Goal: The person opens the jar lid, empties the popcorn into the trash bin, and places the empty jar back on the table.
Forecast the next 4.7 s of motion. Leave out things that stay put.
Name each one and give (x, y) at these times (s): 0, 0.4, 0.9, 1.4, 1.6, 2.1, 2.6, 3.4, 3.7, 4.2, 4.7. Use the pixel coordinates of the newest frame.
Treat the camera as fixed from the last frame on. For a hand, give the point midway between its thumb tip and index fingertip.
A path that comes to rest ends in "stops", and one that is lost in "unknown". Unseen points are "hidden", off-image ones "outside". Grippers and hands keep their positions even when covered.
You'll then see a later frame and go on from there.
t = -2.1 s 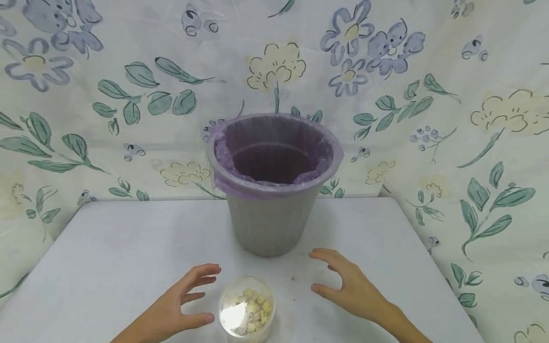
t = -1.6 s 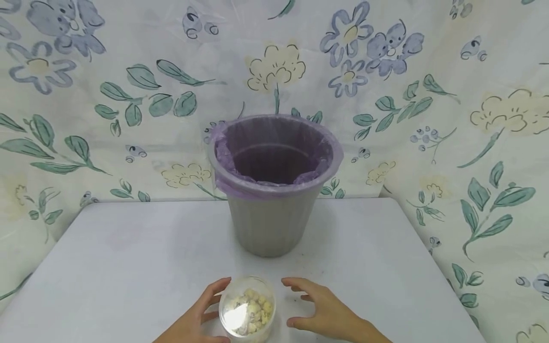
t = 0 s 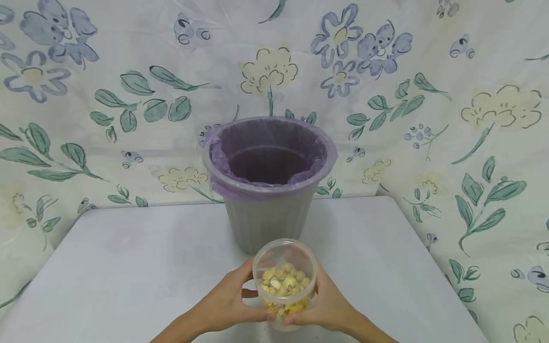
clear plastic jar: (286, 282) (294, 277) (298, 277) (300, 258) (301, 257) (298, 280) (300, 260) (297, 265) (298, 256) (297, 271) (300, 257)
clear round jar lid: (285, 271) (296, 262) (301, 262) (303, 246) (304, 244) (301, 265) (303, 248) (300, 251) (300, 245) (299, 254) (302, 245)
yellow popcorn: (286, 289) (293, 283) (296, 281) (299, 258) (299, 257) (297, 287) (300, 263) (296, 268) (296, 259) (296, 276) (297, 260)
left hand: (262, 278) (269, 256) (283, 259) (286, 244) (284, 240) (282, 254) (283, 243) (281, 248) (279, 242) stops
right hand: (273, 276) (282, 270) (282, 272) (287, 253) (287, 252) (284, 274) (287, 258) (283, 262) (284, 253) (283, 265) (284, 256)

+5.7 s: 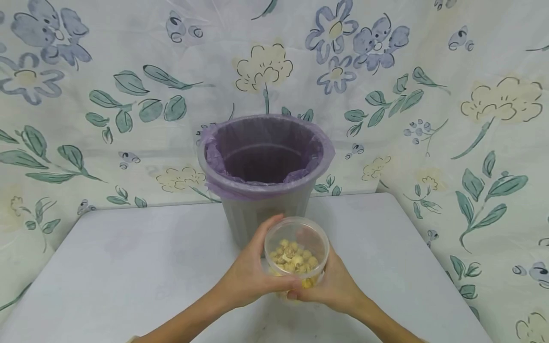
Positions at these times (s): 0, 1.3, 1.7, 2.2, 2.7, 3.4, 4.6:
clear plastic jar: (295, 259) (293, 260) (291, 266) (293, 263) (290, 271) (290, 271) (304, 266)
clear round jar lid: (296, 247) (294, 245) (292, 251) (293, 248) (290, 257) (290, 256) (263, 249)
yellow popcorn: (293, 262) (291, 265) (290, 272) (291, 268) (287, 277) (287, 278) (302, 271)
left hand: (277, 244) (272, 240) (271, 245) (272, 244) (272, 250) (268, 246) (245, 245)
right hand: (281, 257) (279, 258) (276, 264) (278, 260) (275, 270) (276, 268) (289, 261)

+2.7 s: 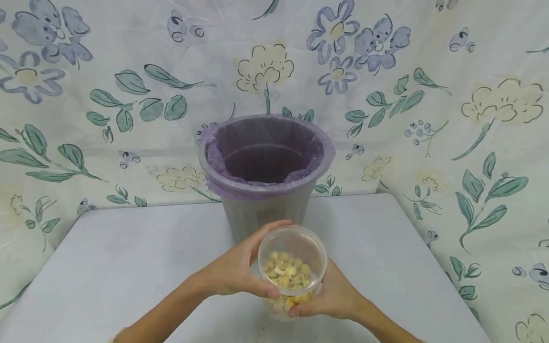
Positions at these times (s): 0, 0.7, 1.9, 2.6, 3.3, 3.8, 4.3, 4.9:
clear plastic jar: (291, 272) (291, 272) (305, 267) (318, 266) (331, 261) (337, 251) (341, 243) (349, 232)
clear round jar lid: (293, 258) (293, 258) (265, 250) (206, 272) (195, 301) (193, 304) stops
yellow popcorn: (288, 278) (288, 279) (303, 272) (314, 271) (326, 266) (332, 257) (337, 248) (342, 237)
left hand: (273, 251) (269, 247) (246, 246) (193, 264) (181, 295) (178, 303) (180, 280) (184, 229)
right hand: (276, 271) (277, 269) (290, 262) (302, 261) (315, 256) (322, 248) (327, 240) (333, 229)

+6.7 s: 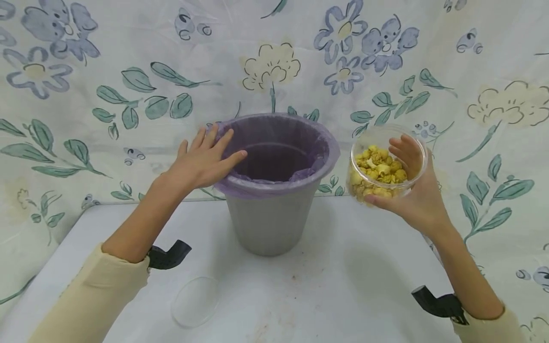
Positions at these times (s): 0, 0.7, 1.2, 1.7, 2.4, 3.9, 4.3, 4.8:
clear plastic jar: (385, 168) (347, 126) (339, 116) (334, 116) (335, 115) (331, 114) (328, 112) (327, 111)
yellow popcorn: (377, 172) (351, 129) (342, 121) (335, 123) (333, 124) (326, 128) stops
right hand: (366, 167) (333, 129) (324, 119) (318, 117) (316, 117) (311, 117) (307, 114) (308, 113)

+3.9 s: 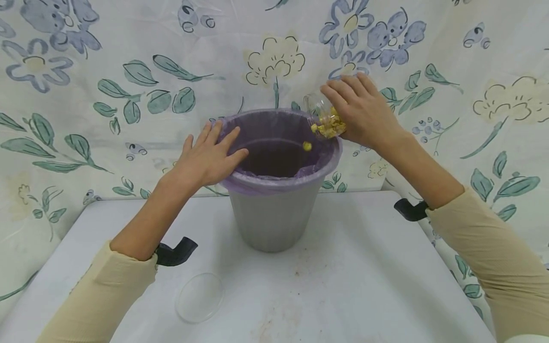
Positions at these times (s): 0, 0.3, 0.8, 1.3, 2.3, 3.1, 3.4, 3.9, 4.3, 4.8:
clear plastic jar: (336, 110) (334, 107) (332, 106) (330, 106) (325, 107) (323, 108) (330, 106) (356, 121) (375, 162) (378, 213)
yellow popcorn: (330, 124) (328, 124) (328, 123) (312, 139) (325, 129) hidden hidden hidden hidden hidden
right hand: (315, 112) (312, 109) (312, 109) (311, 108) (310, 115) (308, 117) (313, 113) (347, 126) (362, 159) (363, 207)

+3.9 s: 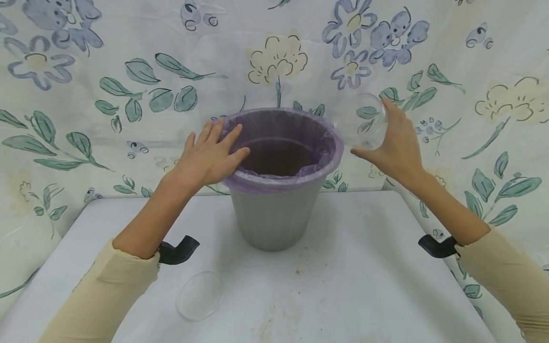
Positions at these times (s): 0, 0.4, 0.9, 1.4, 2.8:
clear plastic jar: (359, 121) (377, 161) (379, 213) (371, 250) (378, 266)
right hand: (349, 126) (364, 159) (365, 206) (358, 243) (369, 270)

